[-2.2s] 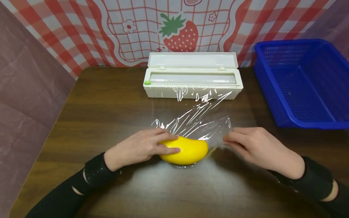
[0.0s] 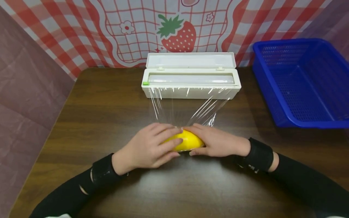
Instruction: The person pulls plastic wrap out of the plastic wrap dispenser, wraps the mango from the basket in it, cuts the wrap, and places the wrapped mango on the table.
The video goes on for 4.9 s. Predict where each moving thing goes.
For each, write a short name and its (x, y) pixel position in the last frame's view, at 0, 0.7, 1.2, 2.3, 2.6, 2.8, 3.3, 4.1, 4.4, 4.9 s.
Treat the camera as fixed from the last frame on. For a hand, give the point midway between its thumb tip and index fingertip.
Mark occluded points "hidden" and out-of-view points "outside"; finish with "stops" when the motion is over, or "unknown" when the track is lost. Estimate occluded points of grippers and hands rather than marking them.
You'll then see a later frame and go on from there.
yellow mango: (183, 141) (182, 132) (187, 127) (187, 117) (187, 115) (186, 113) (187, 108) (188, 105) stops
clear plastic wrap sheet: (188, 116) (188, 113) (189, 110) (189, 106) (189, 106) (187, 106) (188, 104) stops
left hand: (184, 147) (187, 139) (189, 130) (185, 119) (183, 116) (183, 114) (183, 107) (180, 93) (178, 92) (177, 95)
right hand: (188, 141) (189, 133) (198, 125) (199, 119) (198, 116) (196, 115) (197, 109) (200, 100) stops

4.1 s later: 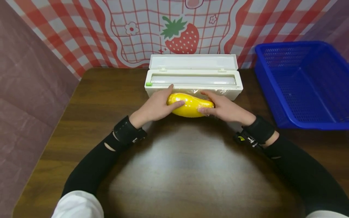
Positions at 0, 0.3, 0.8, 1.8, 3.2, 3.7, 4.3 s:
left hand: (183, 93) (181, 92) (180, 95) (179, 103) (159, 91) stops
right hand: (202, 100) (203, 99) (202, 100) (203, 99) (216, 93) (184, 87) (152, 88)

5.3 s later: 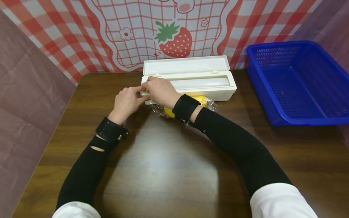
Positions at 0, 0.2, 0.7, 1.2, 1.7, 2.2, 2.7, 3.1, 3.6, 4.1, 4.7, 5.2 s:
clear plastic wrap sheet: (178, 108) (178, 108) (178, 108) (178, 108) (178, 108) (178, 108) (178, 108) (178, 108) (178, 108) (178, 108) (185, 103) (184, 105)
green slide cutter: (146, 91) (147, 91) (156, 90) (161, 89) (176, 88) (191, 88) (209, 87) (222, 86) (232, 85) stops
left hand: (152, 94) (153, 94) (154, 90) (155, 90) (155, 91) (155, 90) (155, 90) (154, 90) (154, 89) (151, 92) (168, 93) (167, 100)
right hand: (147, 95) (148, 96) (162, 91) (167, 91) (180, 90) (194, 91) (212, 89) (224, 87) (236, 86) (231, 86) (205, 91) (207, 100)

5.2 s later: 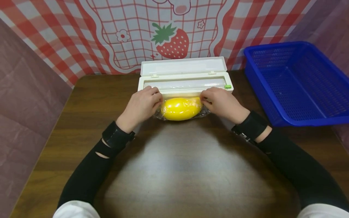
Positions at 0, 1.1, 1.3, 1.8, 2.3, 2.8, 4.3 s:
left hand: (165, 102) (182, 109) (185, 113) (181, 113) (184, 115) (184, 112) (186, 106)
right hand: (204, 101) (202, 108) (201, 106) (185, 116) (191, 111) (198, 103) (205, 92)

